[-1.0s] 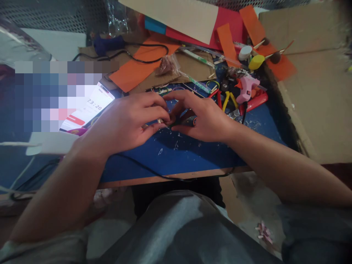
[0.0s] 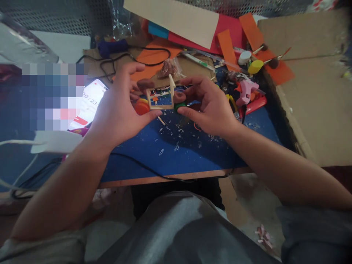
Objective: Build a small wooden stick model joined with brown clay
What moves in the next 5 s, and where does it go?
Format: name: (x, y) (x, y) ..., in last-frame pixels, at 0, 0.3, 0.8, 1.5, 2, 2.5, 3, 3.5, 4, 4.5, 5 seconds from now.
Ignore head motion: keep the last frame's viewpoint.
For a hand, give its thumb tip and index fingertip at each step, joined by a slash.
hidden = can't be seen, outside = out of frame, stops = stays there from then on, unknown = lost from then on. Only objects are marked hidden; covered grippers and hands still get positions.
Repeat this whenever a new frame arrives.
wooden stick model with bottle-cap wheels: (161, 98) (164, 97) (163, 106) (161, 96) (174, 91) (165, 104) (158, 126) (155, 116) (151, 120) (138, 125) (153, 120)
left hand: (158, 110)/(147, 69) (157, 112)/(146, 75) (152, 123)/(152, 88) (154, 114)/(143, 89) (167, 112)/(154, 89) (170, 124)/(147, 99) (165, 141)/(139, 116) (140, 135)/(130, 116) (137, 133)/(134, 123) (120, 140)/(117, 130) (140, 131)/(137, 121)
right hand: (176, 111)/(177, 81) (177, 108)/(178, 79) (178, 117)/(170, 94) (180, 107)/(180, 95) (174, 117)/(164, 101) (165, 132)/(161, 117) (155, 151)/(159, 131) (161, 128)/(164, 120) (168, 130)/(163, 119) (163, 124)/(156, 120) (175, 98)/(166, 100)

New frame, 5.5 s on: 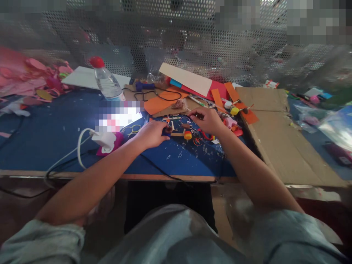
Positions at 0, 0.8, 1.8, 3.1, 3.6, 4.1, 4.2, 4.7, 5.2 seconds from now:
orange paper strip: (218, 99) (218, 99) (218, 99) hidden (230, 89) (256, 43) (278, 52) (220, 133) (198, 143)
left hand: (168, 138)/(168, 132) (178, 139)/(175, 121) (181, 135)/(179, 119) (181, 137)/(181, 119) (181, 136)/(181, 119) (180, 133)/(175, 110) (178, 140)/(175, 110) (170, 133)/(173, 114) (173, 134)/(174, 118)

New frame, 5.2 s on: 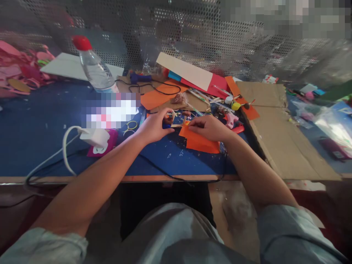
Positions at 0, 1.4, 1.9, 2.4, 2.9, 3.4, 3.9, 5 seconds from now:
wooden stick model with bottle-cap wheels: (175, 121) (181, 125) (183, 124) (184, 127) (178, 125) (179, 123) (178, 122) (176, 124)
orange paper strip: (200, 141) (212, 125) (194, 133) (190, 131) (190, 138) (191, 141) stops
left hand: (173, 131)/(174, 113) (178, 129)/(177, 115) (180, 126)/(180, 109) (183, 130)/(184, 113) (175, 127)/(173, 119) (177, 127)/(175, 120) (176, 126)/(173, 121) (175, 130)/(173, 126)
right hand: (187, 129)/(188, 132) (207, 99)/(208, 100) (197, 112)/(202, 110) (190, 119)/(191, 116) (193, 113)/(186, 115) (186, 123)/(181, 116) (185, 124)/(182, 114) (183, 125)/(181, 122)

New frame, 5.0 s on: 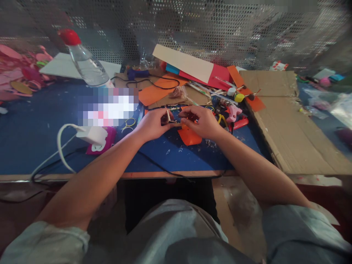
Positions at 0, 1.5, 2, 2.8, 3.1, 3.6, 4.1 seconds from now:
wooden stick model with bottle-cap wheels: (174, 119) (176, 117) (174, 109) stops
left hand: (173, 125)/(171, 121) (173, 125)/(173, 118) (180, 120)/(174, 114) (179, 118)/(175, 117) stops
right hand: (181, 120)/(179, 117) (181, 116)/(183, 115) (187, 113)/(183, 110) (185, 116)/(185, 112) (188, 112)/(187, 112) (194, 104)/(189, 108) (188, 110)/(186, 114)

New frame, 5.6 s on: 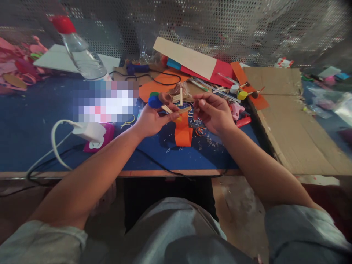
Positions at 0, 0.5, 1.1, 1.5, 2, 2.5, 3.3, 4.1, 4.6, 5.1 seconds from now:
left hand: (181, 116)/(172, 109) (183, 121)/(176, 114) (185, 118)/(177, 116) (182, 117)/(176, 116) stops
right hand: (198, 102)/(195, 100) (193, 111)/(188, 112) (200, 101)/(196, 98) (187, 114)/(187, 111) (189, 111)/(189, 108) (189, 110)/(188, 110) (188, 112)/(191, 99) (192, 104)/(192, 100) (192, 105)/(189, 102) (192, 107)/(190, 105)

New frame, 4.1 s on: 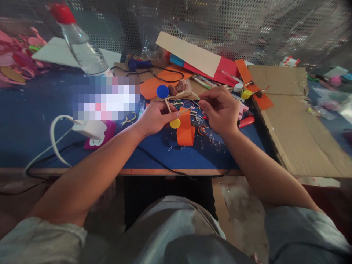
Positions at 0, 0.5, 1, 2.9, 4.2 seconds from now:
left hand: (182, 115)/(176, 116) (181, 115)/(176, 116) (181, 115)/(176, 117) (187, 115)/(179, 114) (190, 117)/(181, 114)
right hand: (196, 102)/(195, 98) (195, 103)/(192, 100) (194, 105)/(192, 103) (190, 113)/(187, 97) (194, 112)/(190, 106)

